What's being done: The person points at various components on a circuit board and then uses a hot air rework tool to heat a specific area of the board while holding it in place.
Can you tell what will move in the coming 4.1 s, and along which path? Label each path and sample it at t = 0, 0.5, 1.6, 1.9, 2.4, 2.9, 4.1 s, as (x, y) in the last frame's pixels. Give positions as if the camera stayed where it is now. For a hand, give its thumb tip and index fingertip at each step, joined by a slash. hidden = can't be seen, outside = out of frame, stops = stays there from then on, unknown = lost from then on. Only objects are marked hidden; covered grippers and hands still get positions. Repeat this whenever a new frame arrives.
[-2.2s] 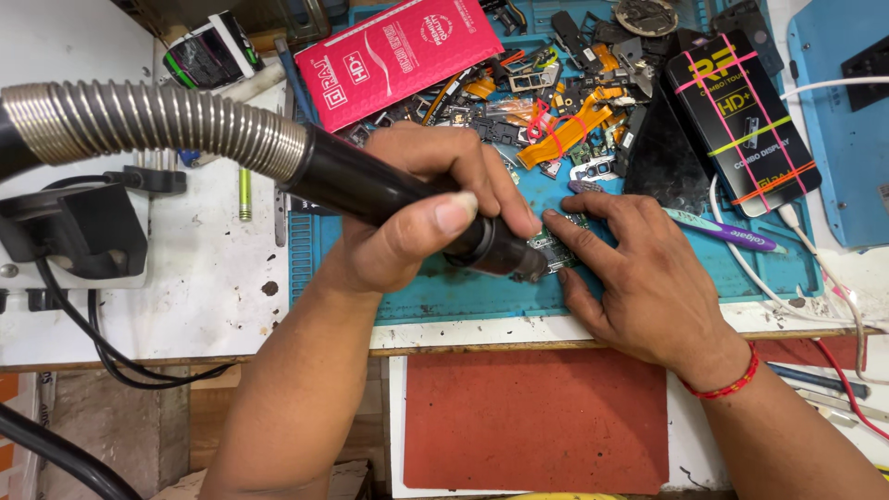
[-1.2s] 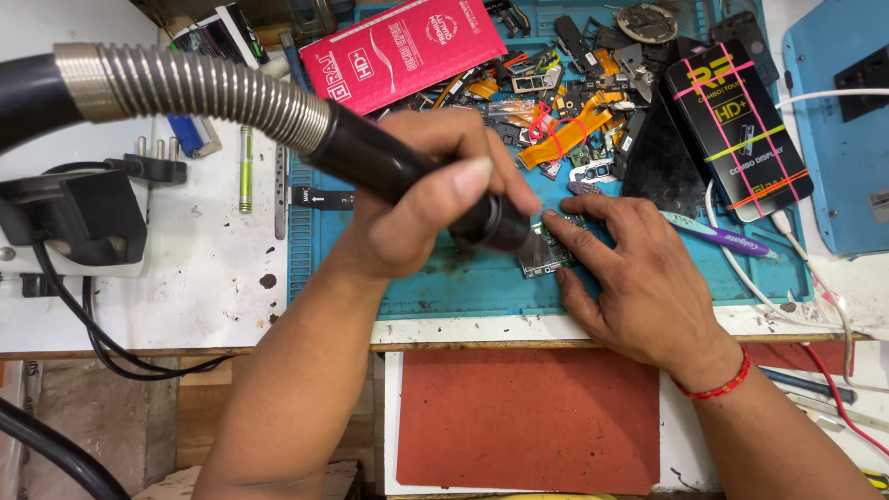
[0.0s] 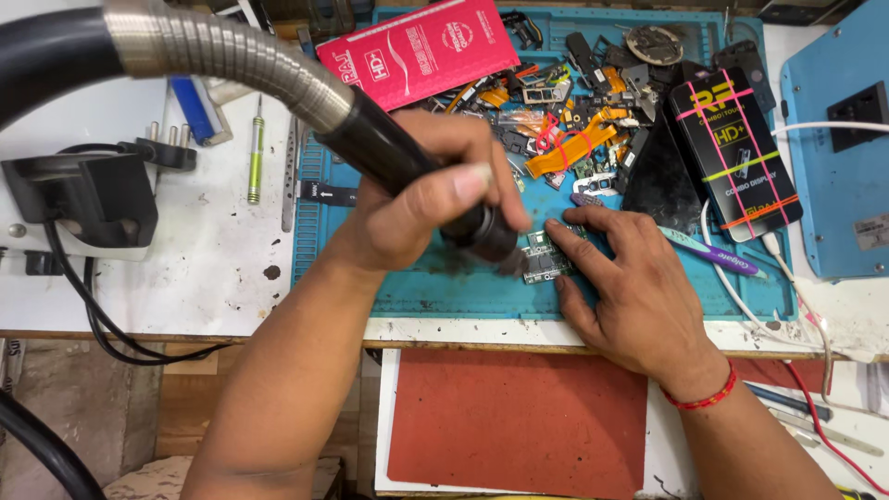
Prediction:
black hot air gun with hose: (411, 174) (418, 180) (428, 182) (431, 184) (434, 198) (422, 179) (358, 315)
left hand: (477, 188)/(477, 212) (484, 180)/(489, 207) (494, 189)/(498, 213) (499, 198)/(502, 219) (500, 196)/(498, 218) (491, 189)/(491, 207) (338, 300)/(395, 280)

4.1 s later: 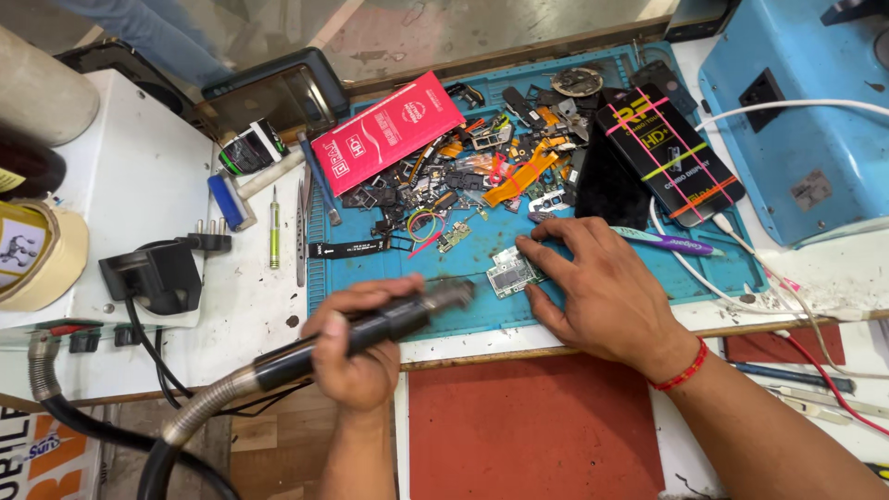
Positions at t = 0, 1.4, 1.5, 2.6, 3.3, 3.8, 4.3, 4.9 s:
black hot air gun with hose: (356, 336) (367, 335) (366, 329) (344, 338) (332, 342) (330, 343) (330, 340) (353, 340)
left hand: (337, 324)/(383, 304) (356, 323)/(397, 295) (347, 316)/(387, 287) (312, 312)/(368, 304) (302, 326)/(356, 308) (311, 321)/(366, 308) (325, 315)/(374, 307) (329, 309)/(374, 297)
right hand: (532, 292)/(523, 243) (536, 294)/(523, 246) (534, 292)/(518, 244) (534, 291)/(499, 250) stops

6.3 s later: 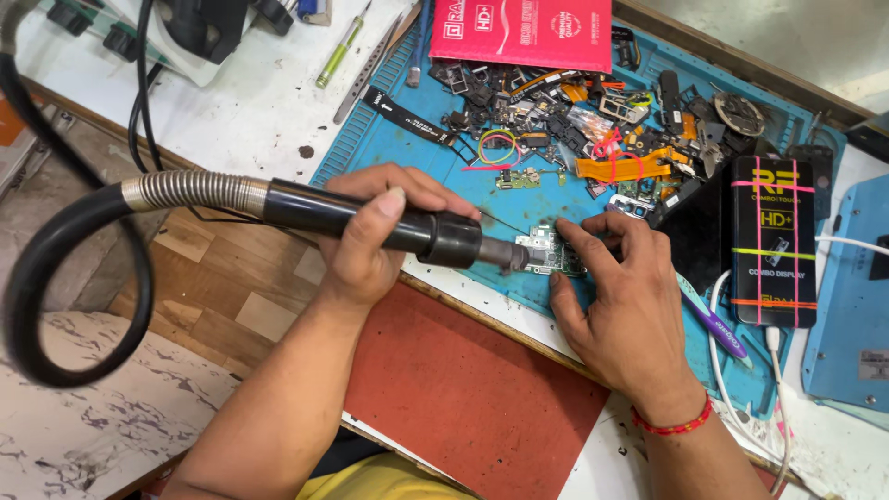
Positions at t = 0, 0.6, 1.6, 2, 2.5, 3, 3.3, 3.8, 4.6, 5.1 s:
black hot air gun with hose: (383, 226) (375, 212) (394, 225) (381, 222) (375, 215) (367, 210) (368, 211) (389, 226) (378, 217) (380, 223)
left hand: (382, 181)/(424, 194) (384, 188)/(423, 198) (403, 187)/(439, 204) (387, 181)/(427, 203) (377, 173)/(419, 189) (373, 184)/(414, 199) (375, 188)/(414, 201) (387, 184)/(426, 200) (383, 192)/(420, 205) (373, 187)/(414, 204)

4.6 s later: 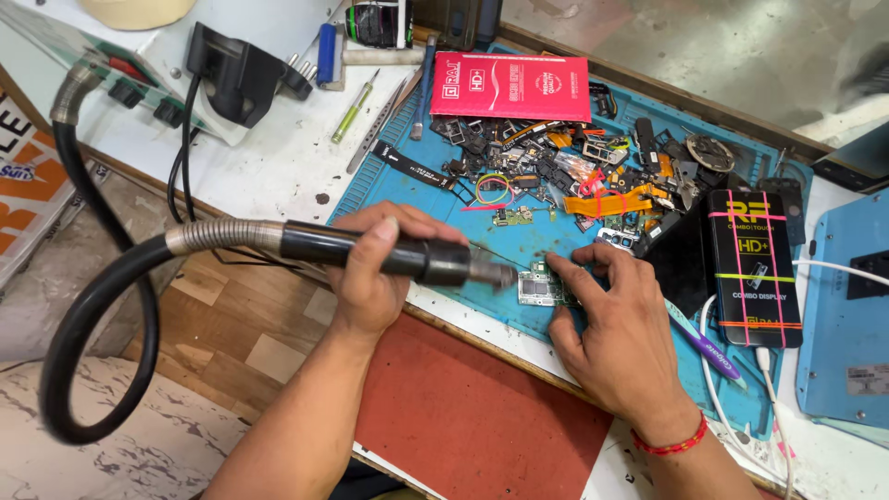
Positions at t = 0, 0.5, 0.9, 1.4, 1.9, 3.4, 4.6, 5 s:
black hot air gun with hose: (389, 256) (391, 261) (386, 254) (382, 253) (400, 266) (409, 257) (400, 251) (399, 255)
left hand: (394, 234)/(426, 244) (385, 229)/(421, 243) (388, 231)/(424, 245) (384, 233)/(423, 241) (397, 236)/(434, 244) (413, 237)/(443, 243) stops

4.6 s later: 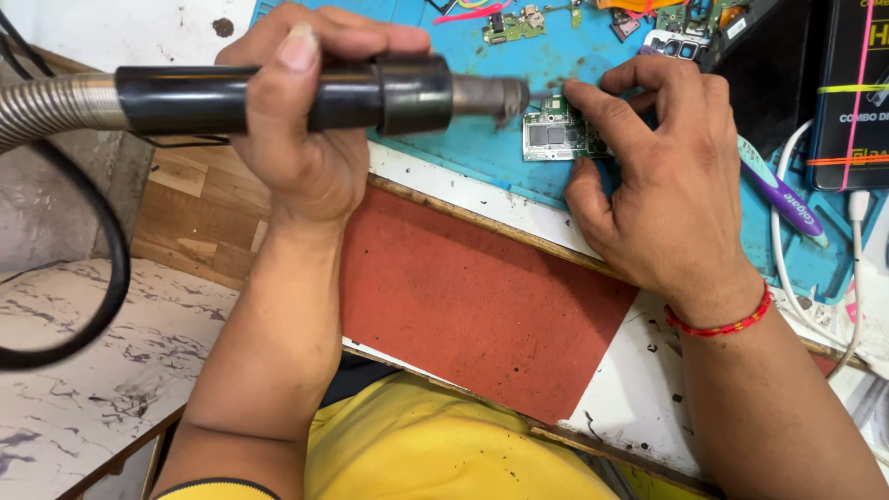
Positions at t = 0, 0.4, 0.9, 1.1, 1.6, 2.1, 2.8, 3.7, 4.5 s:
black hot air gun with hose: (308, 99) (310, 106) (308, 112) (304, 106) (316, 124) (323, 130) (327, 136) (351, 142) (329, 114)
left hand: (312, 61)/(382, 72) (304, 65)/(373, 73) (301, 66)/(371, 78) (306, 65)/(373, 75) (301, 69)/(369, 77) (307, 74)/(378, 80) (309, 82)/(373, 75) (330, 87)/(388, 89) (330, 95)/(385, 96)
right hand: (587, 163)/(571, 91) (589, 165)/(573, 88) (596, 162)/(578, 84) (604, 160)/(576, 82) (603, 157)/(575, 85) (606, 158)/(577, 82) (590, 159)/(608, 39) (581, 160)/(609, 33) (578, 163)/(604, 43)

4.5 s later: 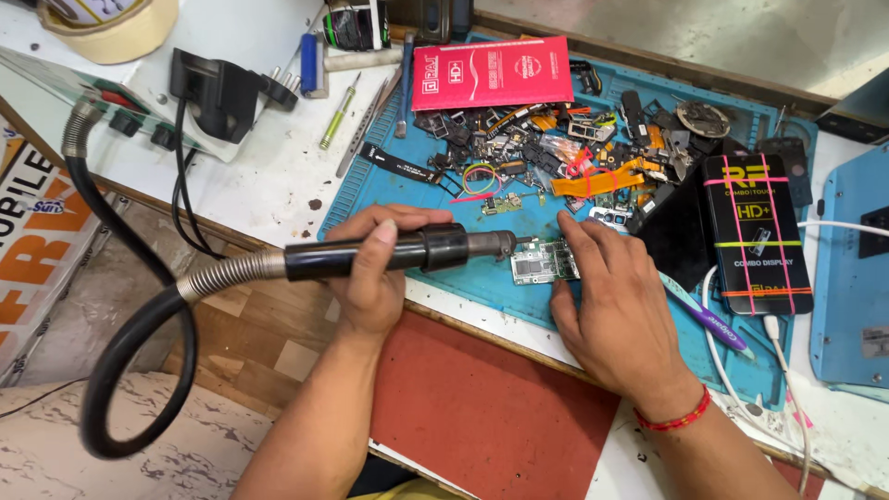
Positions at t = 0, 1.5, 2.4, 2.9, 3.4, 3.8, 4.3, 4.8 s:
right hand: (558, 289)/(566, 215) (543, 291)/(551, 234) stops

